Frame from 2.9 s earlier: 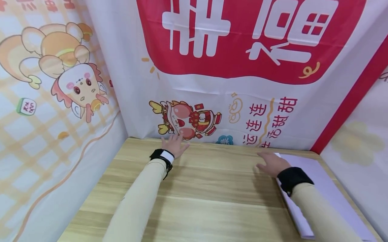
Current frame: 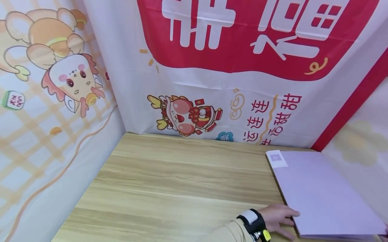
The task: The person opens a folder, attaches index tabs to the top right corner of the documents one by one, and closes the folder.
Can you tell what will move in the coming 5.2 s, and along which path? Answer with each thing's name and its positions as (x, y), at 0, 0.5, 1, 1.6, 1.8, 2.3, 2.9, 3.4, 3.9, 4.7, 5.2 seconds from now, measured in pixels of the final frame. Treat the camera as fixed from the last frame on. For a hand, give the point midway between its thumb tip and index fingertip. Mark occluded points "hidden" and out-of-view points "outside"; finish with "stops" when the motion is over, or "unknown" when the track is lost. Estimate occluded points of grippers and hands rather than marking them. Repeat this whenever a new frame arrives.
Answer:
lilac folder with documents: (321, 193) (318, 192) (313, 191) (293, 196) (288, 196) (273, 194) (251, 194) (240, 192) (236, 188) (237, 195) (235, 195)
left hand: (295, 215) (285, 206) (236, 165) (207, 148) (204, 144) (201, 153) (182, 160) (175, 155) (179, 155) (196, 167) (202, 172)

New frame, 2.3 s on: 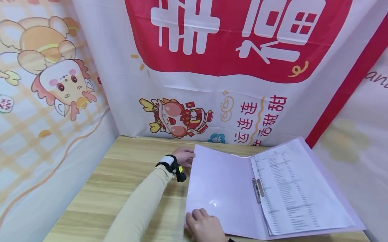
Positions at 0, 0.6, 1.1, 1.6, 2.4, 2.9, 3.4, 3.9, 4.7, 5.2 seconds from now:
lilac folder with documents: (259, 192) (239, 191) (229, 190) (227, 188) (227, 193) (225, 194) (219, 193) (201, 194) (199, 193) (199, 191)
left hand: (193, 154) (174, 161) (168, 157) (172, 157) (188, 167) (194, 172) (188, 176) (173, 178) (174, 166) (185, 168)
right hand: (184, 220) (162, 236) (159, 232) (203, 191) (230, 185) (230, 185) (223, 184) (204, 186) (206, 183) (220, 180)

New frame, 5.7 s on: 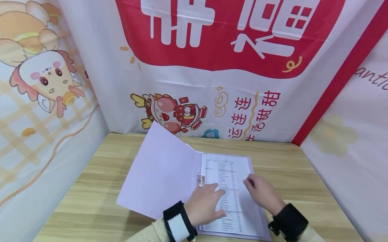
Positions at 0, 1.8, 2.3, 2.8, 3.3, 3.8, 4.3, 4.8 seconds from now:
pad of pale green index tabs: hidden hidden hidden hidden (284, 223) (257, 212) (237, 212) (232, 210)
left hand: (222, 202) (232, 223) (232, 223) unknown

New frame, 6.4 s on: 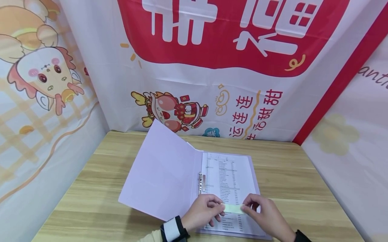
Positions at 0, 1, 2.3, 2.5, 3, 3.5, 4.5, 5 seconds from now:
pad of pale green index tabs: (233, 209) (232, 212) (228, 209) (226, 209) (224, 208) (226, 208) (228, 208) (224, 210)
single pale green index tab: hidden (234, 207) (234, 208) (234, 208) (233, 207) (234, 206) (237, 205) (241, 199)
left hand: (222, 206) (222, 204) (230, 212) (228, 213) (226, 213) (228, 211) (229, 211) (225, 214)
right hand: (239, 207) (238, 204) (233, 205) (235, 205) (236, 205) (238, 204) (242, 202) (248, 198)

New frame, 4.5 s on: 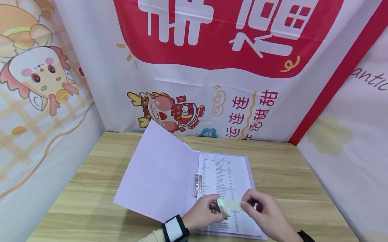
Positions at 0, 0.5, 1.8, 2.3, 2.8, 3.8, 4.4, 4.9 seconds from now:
single pale green index tab: (233, 205) (236, 199) (244, 205) (243, 206) (250, 195) (254, 160) (247, 161) (247, 163)
left hand: (225, 211) (221, 214) outside unknown
right hand: (237, 202) (243, 198) (251, 205) (250, 205) (256, 196) (258, 159) (251, 161) (250, 163)

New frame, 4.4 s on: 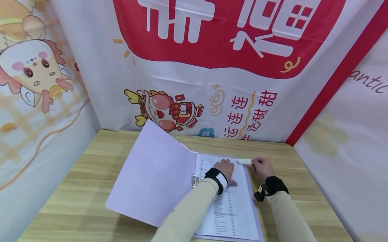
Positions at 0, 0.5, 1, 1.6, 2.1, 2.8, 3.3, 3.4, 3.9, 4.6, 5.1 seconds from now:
right hand: (249, 162) (247, 164) (247, 165) (247, 165) (247, 165) (246, 165) (238, 166) stops

